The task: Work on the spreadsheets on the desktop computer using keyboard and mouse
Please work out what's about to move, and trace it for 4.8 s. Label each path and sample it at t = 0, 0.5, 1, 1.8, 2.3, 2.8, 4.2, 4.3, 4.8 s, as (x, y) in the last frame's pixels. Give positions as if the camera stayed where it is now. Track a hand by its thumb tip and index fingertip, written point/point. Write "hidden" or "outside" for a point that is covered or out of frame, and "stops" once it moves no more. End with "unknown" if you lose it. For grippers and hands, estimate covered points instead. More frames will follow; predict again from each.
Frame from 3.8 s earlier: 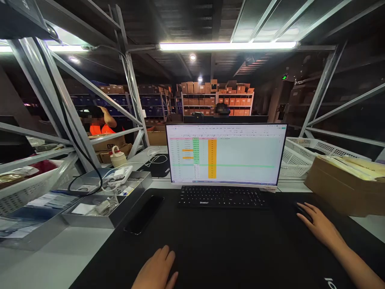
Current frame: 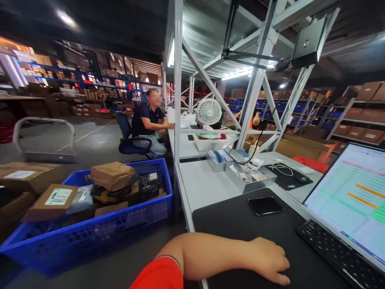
left hand: outside/(279, 275) (288, 286)/(278, 272) (288, 277)/(291, 278) (286, 284)/(286, 285) (290, 287)/(288, 287) (289, 286)/(289, 286) (281, 284)/(286, 284) (279, 284)/(285, 283) outside/(287, 286)

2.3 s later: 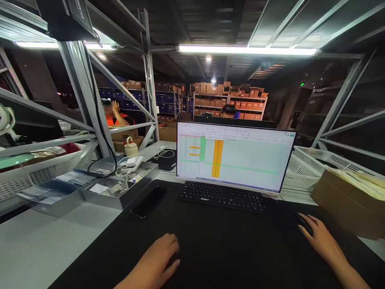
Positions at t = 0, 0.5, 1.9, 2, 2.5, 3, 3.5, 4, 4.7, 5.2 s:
left hand: (177, 260)/(177, 261) (177, 260)/(178, 259) (174, 264)/(177, 259) (173, 266)/(177, 258) (176, 267)/(179, 258) (175, 268)/(180, 258) (179, 267)/(179, 259) (178, 267)/(180, 259) (179, 267)/(180, 259) (175, 270)/(181, 258)

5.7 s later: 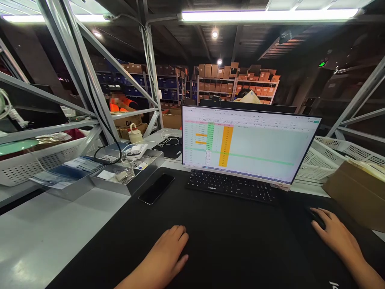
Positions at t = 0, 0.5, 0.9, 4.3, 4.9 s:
right hand: (313, 219)/(311, 209) (313, 220)/(312, 208) (314, 218)/(313, 207) (317, 219)/(314, 208) (330, 225)/(323, 216)

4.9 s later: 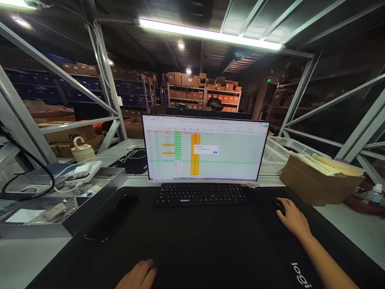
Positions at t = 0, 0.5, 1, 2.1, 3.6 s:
right hand: (288, 211)/(283, 205) (277, 209)/(275, 200) stops

